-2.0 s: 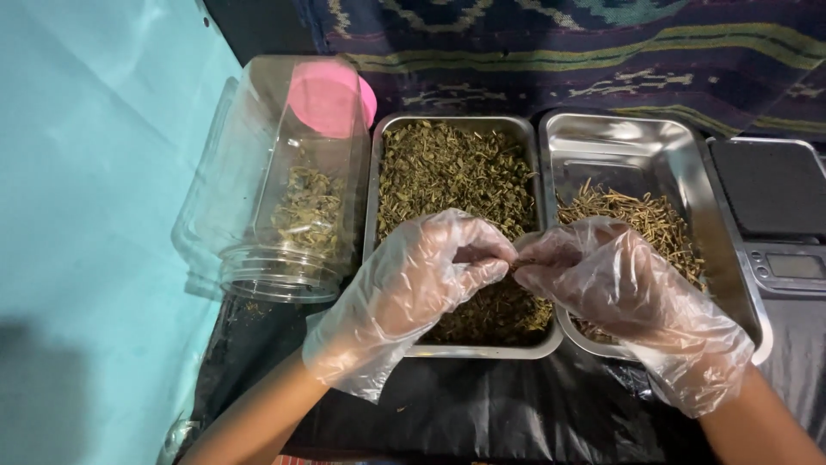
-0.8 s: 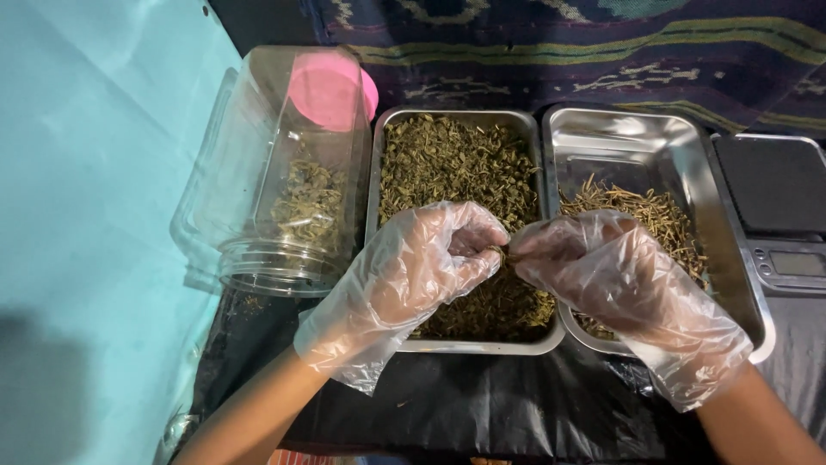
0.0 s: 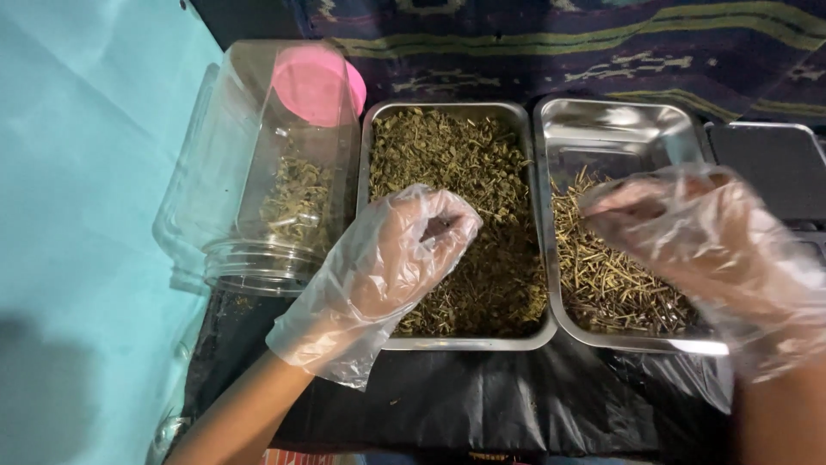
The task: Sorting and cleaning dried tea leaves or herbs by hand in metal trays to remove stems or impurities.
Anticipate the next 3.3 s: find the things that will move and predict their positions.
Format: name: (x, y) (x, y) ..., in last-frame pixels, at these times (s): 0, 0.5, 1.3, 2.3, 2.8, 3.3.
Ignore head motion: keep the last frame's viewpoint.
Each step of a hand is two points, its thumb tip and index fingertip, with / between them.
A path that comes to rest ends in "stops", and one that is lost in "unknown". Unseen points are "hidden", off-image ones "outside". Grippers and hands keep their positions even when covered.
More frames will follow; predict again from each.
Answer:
left hand: (460, 225)/(469, 230) (455, 212)/(461, 221) (457, 204)/(461, 192) (499, 258)/(501, 246) (484, 242)/(489, 238) (490, 246)/(494, 242)
right hand: (681, 174)/(626, 181) (533, 292)/(534, 257) (503, 250)/(480, 237) (590, 223)/(497, 234) (518, 268)/(503, 249) (566, 223)/(518, 222)

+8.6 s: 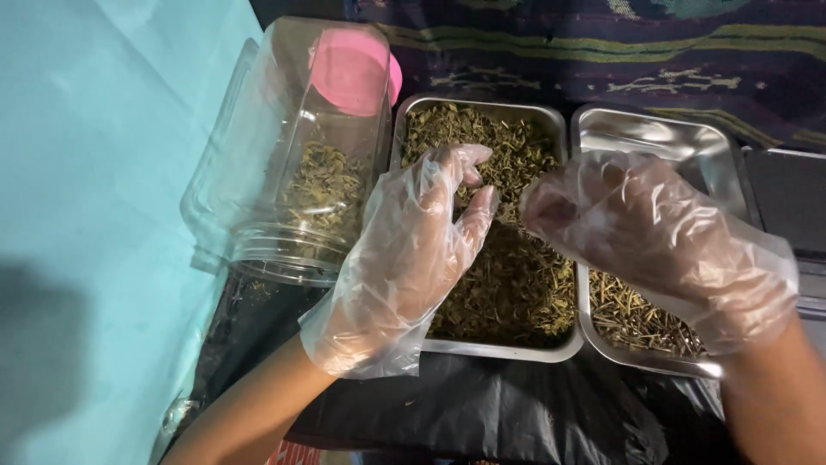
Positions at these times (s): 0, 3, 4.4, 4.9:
left hand: (490, 192)/(490, 160) (494, 224)/(506, 206) (492, 213)/(504, 204) (501, 216)/(508, 205)
right hand: (618, 175)/(536, 199) (738, 166)/(601, 184) (638, 216)/(615, 202) (580, 175)/(554, 177)

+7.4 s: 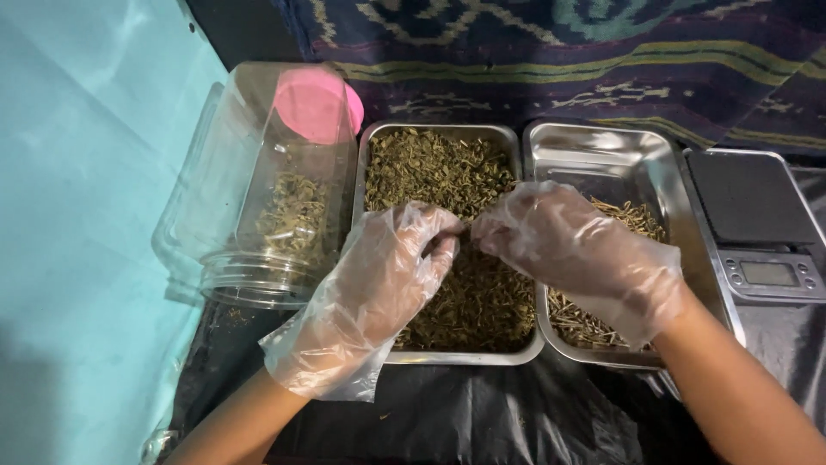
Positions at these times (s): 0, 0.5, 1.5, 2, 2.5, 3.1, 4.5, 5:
left hand: (449, 239)/(455, 224) (457, 252)/(456, 252) (434, 222)/(447, 210) (433, 216)/(449, 202) (433, 207)/(449, 195) (436, 211)/(453, 200) (443, 226)/(462, 217) (441, 225)/(458, 217)
right hand: (524, 202)/(507, 203) (543, 200)/(524, 215) (506, 234)/(495, 175) (489, 229)/(462, 216) (668, 144)/(567, 181) (586, 202)/(482, 197) (614, 220)/(604, 232) (466, 276)/(446, 253)

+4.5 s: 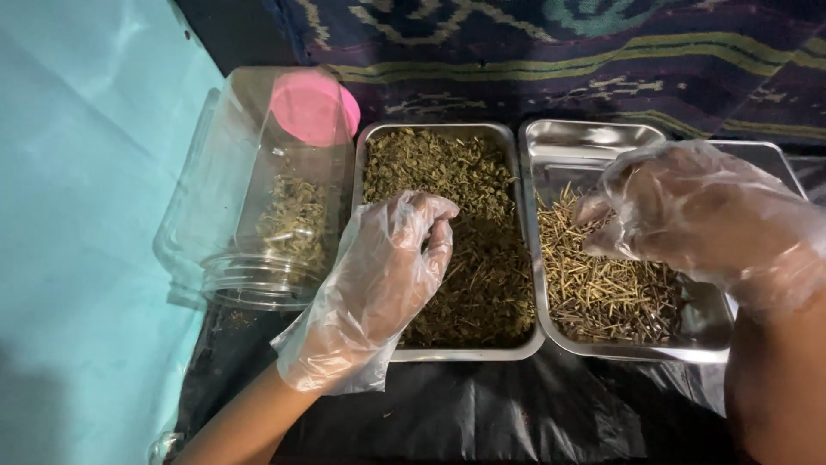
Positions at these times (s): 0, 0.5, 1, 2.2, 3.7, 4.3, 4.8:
left hand: (437, 222)/(455, 212) (435, 221)/(451, 213) (428, 207)/(442, 195) (423, 207)/(439, 194) (430, 211)/(450, 202) (430, 218)/(449, 209) (431, 218)/(447, 209)
right hand: (608, 213)/(599, 225) (462, 272)/(442, 250) (560, 198)/(459, 242) (528, 198)/(482, 192) (662, 219)/(610, 216) (628, 228)/(586, 200) (588, 204)/(550, 211)

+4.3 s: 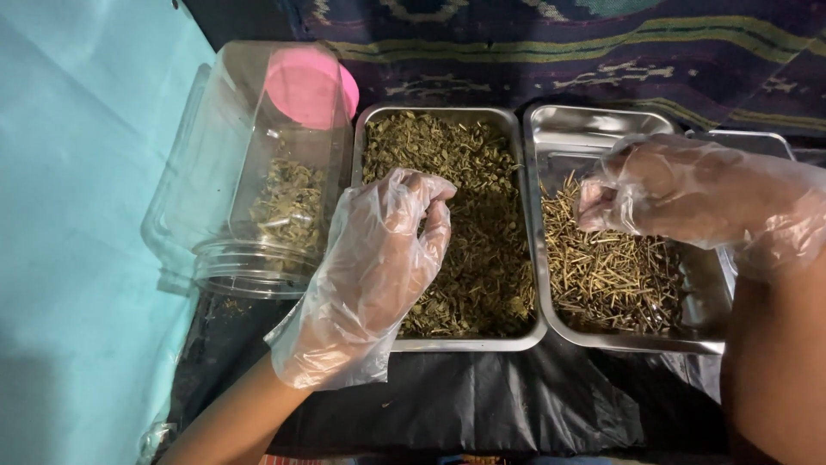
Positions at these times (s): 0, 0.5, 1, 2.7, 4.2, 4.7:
left hand: (433, 204)/(452, 195) (434, 204)/(451, 195) (430, 195)/(449, 188) (412, 180)/(432, 165) (411, 172)/(424, 159) (401, 171)/(412, 159)
right hand: (630, 218)/(589, 189) (593, 193)/(555, 199) (503, 190)/(490, 185) (443, 230)/(480, 202) (455, 198)/(462, 187) (391, 199)/(414, 168)

